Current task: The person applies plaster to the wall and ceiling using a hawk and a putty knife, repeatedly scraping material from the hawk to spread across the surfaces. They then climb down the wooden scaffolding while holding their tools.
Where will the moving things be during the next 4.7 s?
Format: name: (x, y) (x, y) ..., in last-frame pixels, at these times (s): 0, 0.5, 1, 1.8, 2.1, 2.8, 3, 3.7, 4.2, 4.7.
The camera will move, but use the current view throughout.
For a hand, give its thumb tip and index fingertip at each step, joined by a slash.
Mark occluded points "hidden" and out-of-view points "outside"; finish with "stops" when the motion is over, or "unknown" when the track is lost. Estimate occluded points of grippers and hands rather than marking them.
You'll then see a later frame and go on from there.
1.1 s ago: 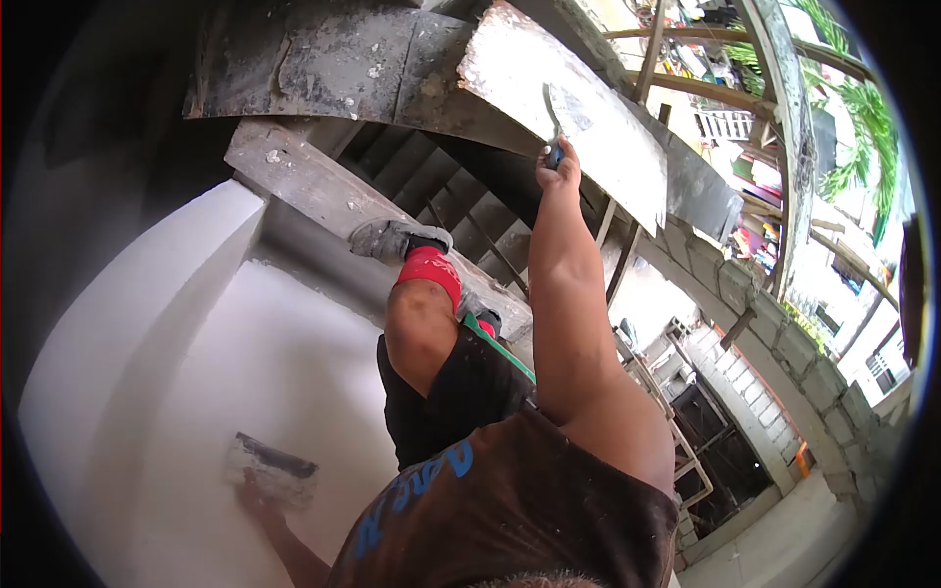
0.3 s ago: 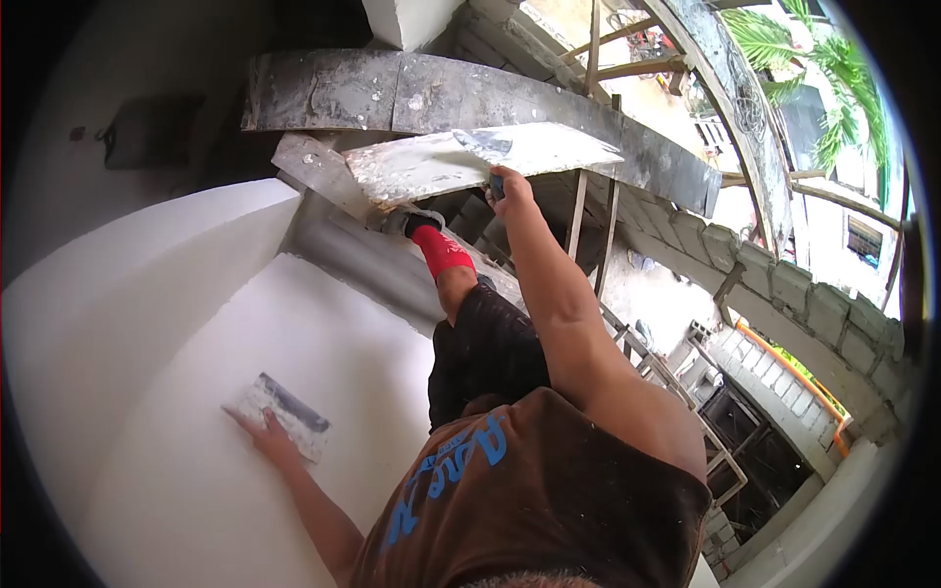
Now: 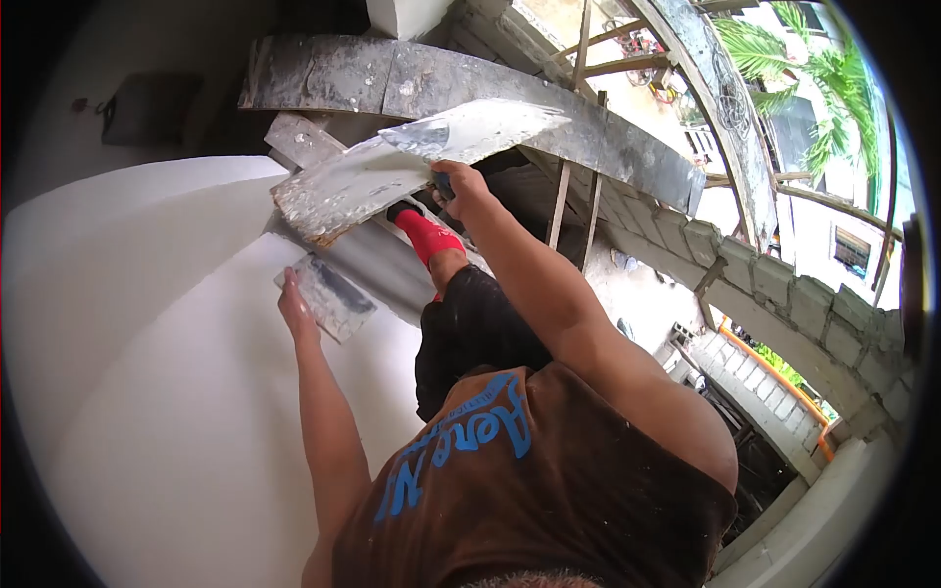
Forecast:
plaster-stained flat board (hawk): (404, 162) (369, 245) (317, 293) (431, 263) (503, 204) (689, 257) (685, 272) (749, 369) (750, 347) (749, 332)
blue-handled putty knife: (423, 144) (410, 228) (597, 242) (669, 359) (669, 386) (664, 402) (662, 390) (664, 408) (631, 435) (607, 431)
rectangular steel finishing trowel: (326, 297) (345, 376) (302, 406) (375, 325) (412, 286) (634, 268) (645, 263) (783, 338) (779, 310) (773, 286)
left hand: (284, 275)/(288, 266) (285, 339)/(288, 313) (255, 385)/(257, 365) (346, 300)/(325, 285) (448, 199)/(431, 197) (706, 221)/(680, 218) (712, 228)/(691, 231) (781, 379)/(792, 361) (771, 339)/(773, 331) (766, 320)/(766, 311)
right hand: (433, 163)/(433, 165) (429, 241)/(431, 261) (596, 271)/(599, 280) (663, 379)/(664, 379) (653, 411)/(658, 403) (645, 396)/(642, 401) (642, 381)/(643, 389) (646, 394)/(652, 401) (640, 406)/(627, 417) (613, 415)/(601, 422)

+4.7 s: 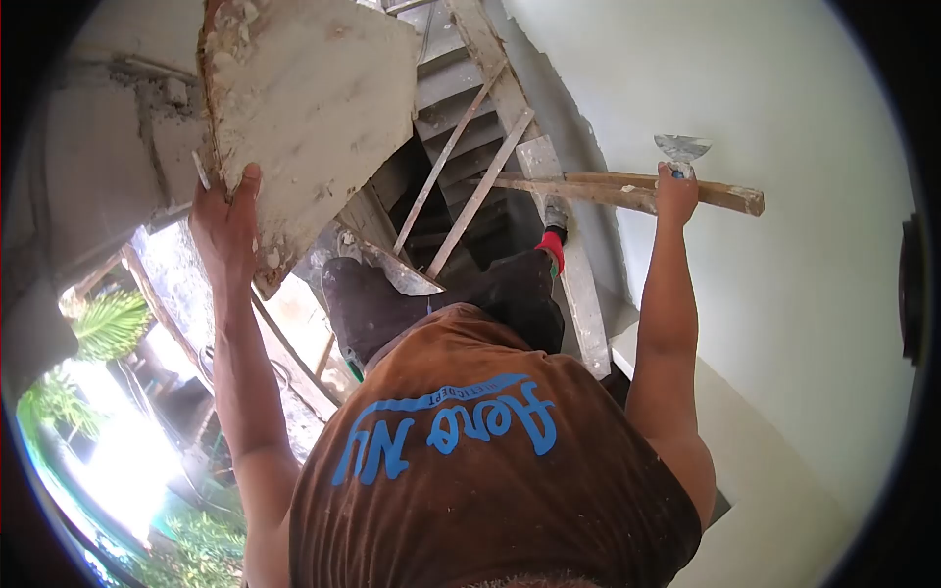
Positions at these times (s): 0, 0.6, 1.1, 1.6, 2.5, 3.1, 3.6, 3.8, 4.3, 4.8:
plaster-stained flat board (hawk): (306, 118) (302, 116) (301, 67) outside outside outside (202, 36) (184, 48) (142, 2) hidden
blue-handled putty knife: (681, 153) (690, 163) (653, 186) hidden hidden outside outside outside outside outside
rectangular steel finishing trowel: (268, 282) (274, 272) (300, 179) (332, 74) outside hidden hidden hidden hidden hidden
left hand: (254, 162)/(233, 166) (243, 162)/(229, 180) (262, 96)/(265, 124) (249, 30)/(258, 62) outside (206, 1)/(218, 10) (191, 65)/(202, 74) (160, 90)/(169, 90) (118, 28)/(124, 34) unknown
right hand: (662, 165)/(673, 168) (671, 172)/(682, 176) (655, 218)/(659, 217) outside unknown

